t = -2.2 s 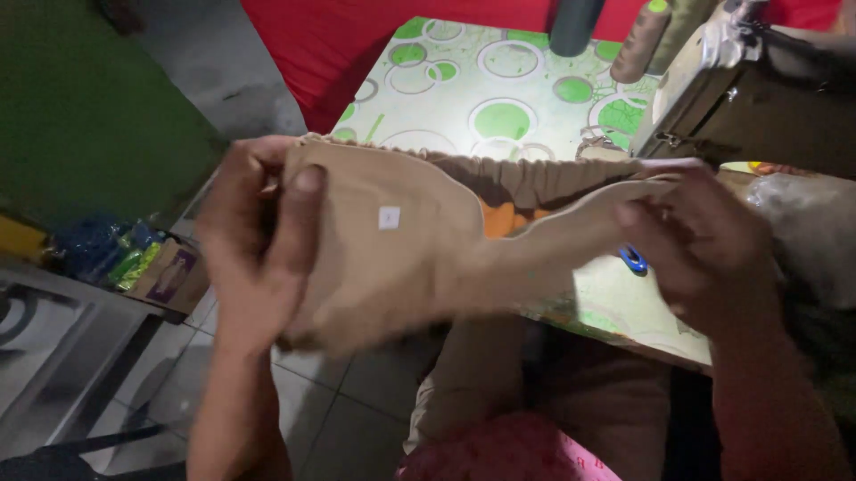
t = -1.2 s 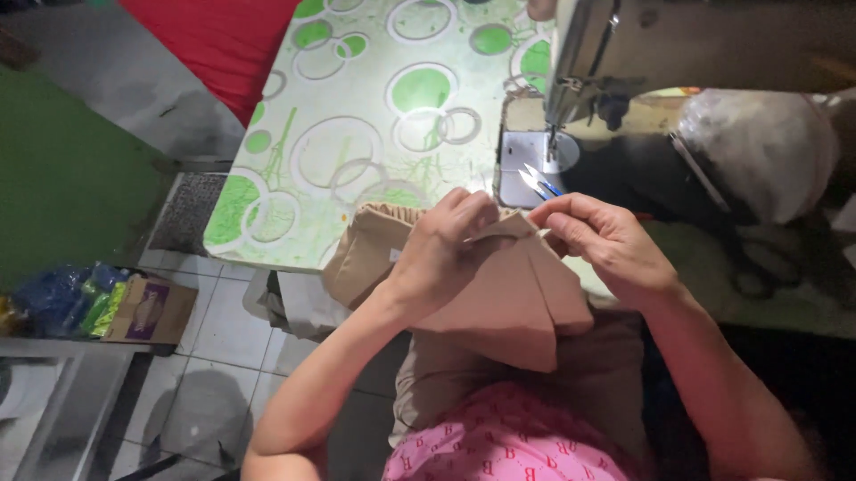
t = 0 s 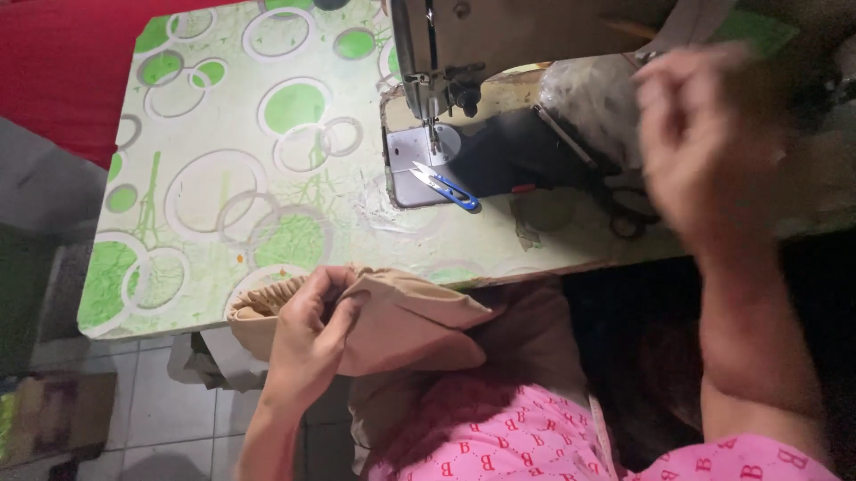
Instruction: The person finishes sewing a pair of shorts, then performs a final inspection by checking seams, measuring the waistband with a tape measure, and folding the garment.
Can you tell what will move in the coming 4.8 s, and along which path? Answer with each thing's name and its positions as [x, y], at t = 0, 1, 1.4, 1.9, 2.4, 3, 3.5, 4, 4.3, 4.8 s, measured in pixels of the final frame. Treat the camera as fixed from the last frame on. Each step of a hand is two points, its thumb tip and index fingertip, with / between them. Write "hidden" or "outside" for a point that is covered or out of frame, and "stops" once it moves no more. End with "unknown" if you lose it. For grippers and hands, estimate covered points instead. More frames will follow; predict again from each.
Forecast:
tan shorts: [381, 323] [376, 353] [371, 361] [357, 362] [347, 361] [354, 362] [357, 362] [358, 367] [364, 362] [374, 370]
left hand: [359, 293]/[358, 297] [368, 365]/[371, 323] [365, 356]/[367, 319] [362, 402]/[343, 389] [333, 418]/[345, 416] [360, 390]/[362, 393] [372, 387]/[342, 394] [373, 375]/[332, 365] [378, 369]/[357, 359] [342, 367]/[323, 368]
right hand: [653, 88]/[645, 83] [573, 193]/[559, 166] [405, 340]/[395, 323] [405, 327]/[396, 318] [395, 340]/[388, 330] [388, 345]/[382, 348] [387, 346]/[374, 337] [393, 343]/[375, 332] [394, 343]/[379, 326] [459, 341]/[450, 341]

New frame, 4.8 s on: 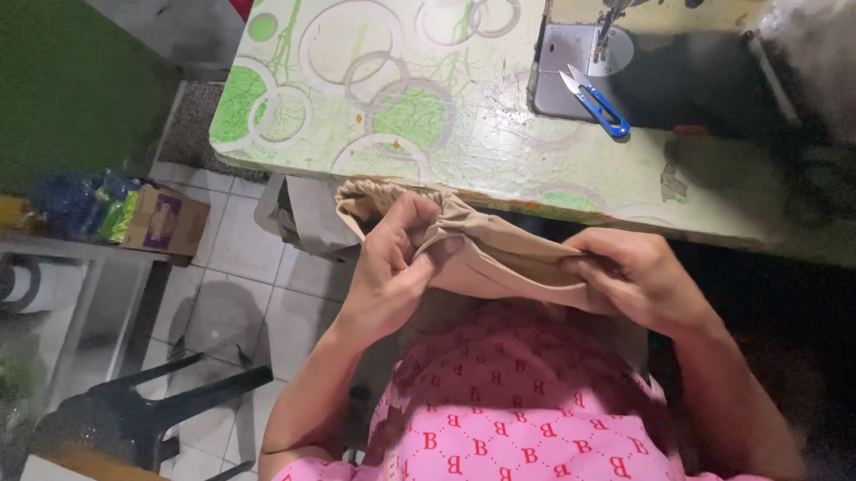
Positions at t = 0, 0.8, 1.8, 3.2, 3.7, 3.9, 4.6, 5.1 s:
tan shorts: [481, 257] [520, 268] [513, 281] [513, 272] [473, 274] [488, 263] [572, 292] [539, 304]
left hand: [459, 240]/[442, 233] [472, 232]/[467, 222] [411, 266]/[399, 251] [502, 233]/[543, 222] [581, 240]/[604, 275] [615, 244]/[621, 267] [590, 254]/[587, 250] [603, 253]/[607, 242]
right hand: [571, 262]/[560, 259] [630, 281]/[634, 247] [625, 306]/[624, 298] [551, 246]/[545, 230] [578, 266]/[620, 237] [607, 270]/[635, 244] [605, 265]/[623, 251] [626, 274]/[628, 256]

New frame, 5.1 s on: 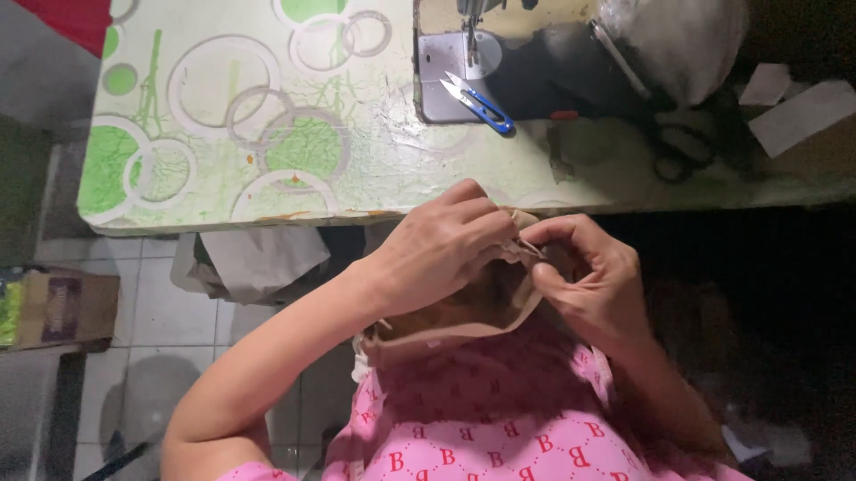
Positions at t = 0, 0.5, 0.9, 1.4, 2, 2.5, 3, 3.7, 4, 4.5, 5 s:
tan shorts: [461, 310] [382, 338] [163, 329] [242, 157] [261, 185] [224, 172] [229, 184] [212, 195] [211, 185] [211, 161] [195, 166]
left hand: [505, 248]/[504, 238] [372, 245]/[387, 230] outside [159, 78]/[129, 70] [240, 175]/[211, 143] [309, 201]/[303, 178] [325, 267]/[331, 261] [299, 273]/[313, 257] [328, 239]/[353, 207] [318, 218]/[315, 195] [313, 196]/[307, 184]
right hand: [533, 261]/[530, 245] [431, 270]/[434, 245] [273, 249]/[229, 240] [289, 165]/[270, 122] [305, 116]/[282, 91] [315, 198]/[318, 183] [377, 212]/[379, 216] [372, 245]/[375, 255] [394, 216]/[389, 231] [358, 199]/[357, 204] [334, 190]/[332, 190]

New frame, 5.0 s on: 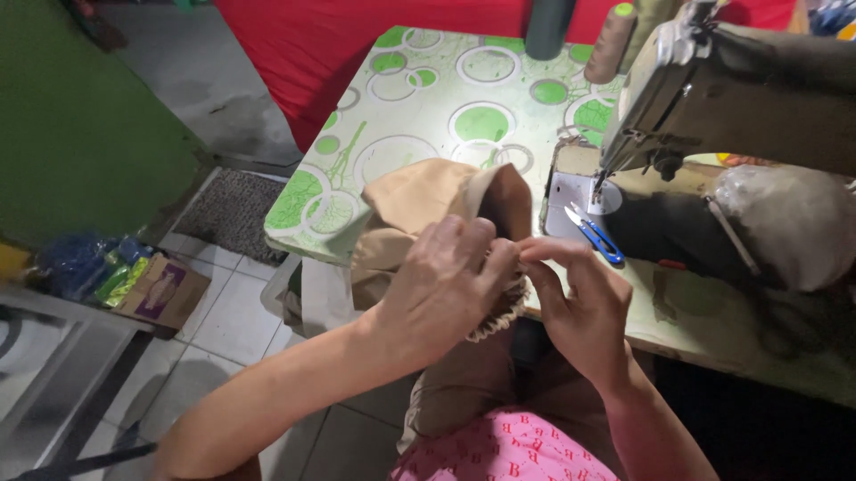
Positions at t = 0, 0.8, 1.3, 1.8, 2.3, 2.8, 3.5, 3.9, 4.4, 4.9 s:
tan shorts: [439, 216] [428, 232] [485, 181] [499, 188] [458, 259] [463, 266] [416, 220] [406, 217] [480, 185] [439, 200]
left hand: [506, 259]/[507, 250] [542, 294]/[558, 311] [533, 309]/[544, 332] [458, 248]/[472, 226] [399, 152]/[402, 144] [350, 200]/[356, 195] [313, 180]/[318, 178] [315, 162]/[320, 162] [395, 220]/[397, 227] [355, 180]/[361, 185]
right hand: [524, 259]/[526, 259] [498, 228]/[478, 226] [530, 283]/[516, 275] [553, 310]/[542, 296] [504, 254]/[489, 224] [561, 242]/[561, 213] [491, 259]/[484, 228] [446, 263]/[449, 245] [538, 158]/[553, 154] [467, 287]/[471, 219]

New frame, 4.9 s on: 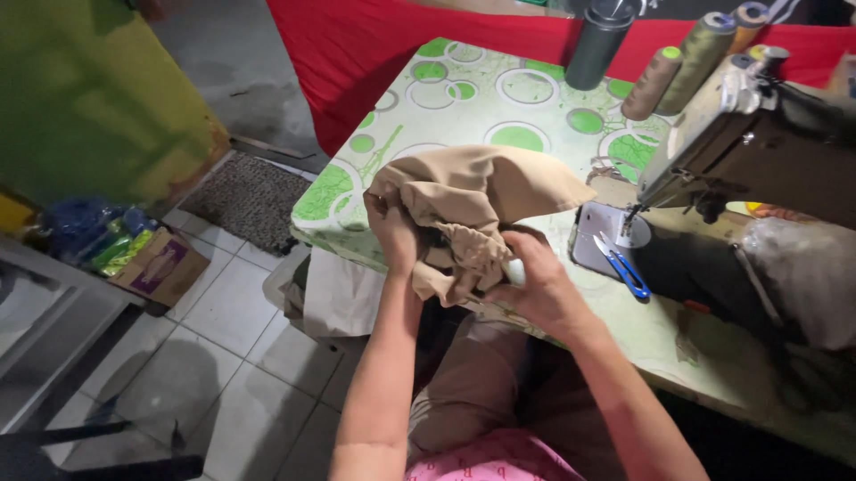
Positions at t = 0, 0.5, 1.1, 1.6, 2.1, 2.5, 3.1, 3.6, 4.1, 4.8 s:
tan shorts: [468, 214] [468, 205] [474, 196] [470, 244] [498, 271] [530, 255] [555, 305] [570, 323] [528, 311] [463, 274]
left hand: [386, 184]/[391, 189] [402, 199]/[405, 207] [411, 200]/[418, 204] [422, 202]/[424, 198] [526, 258]/[515, 231] [506, 331]/[483, 302] [530, 348]/[529, 317] [498, 367]/[486, 361] [446, 325]/[470, 315] [333, 190]/[357, 161]
right hand: [485, 303]/[499, 236] [488, 254]/[515, 234] [515, 218]/[542, 197] [537, 276]/[525, 275] [530, 259]/[542, 239] [608, 256]/[625, 253] [586, 266]/[597, 254] [660, 315]/[644, 291] [620, 235]/[617, 233] [601, 168]/[565, 152]

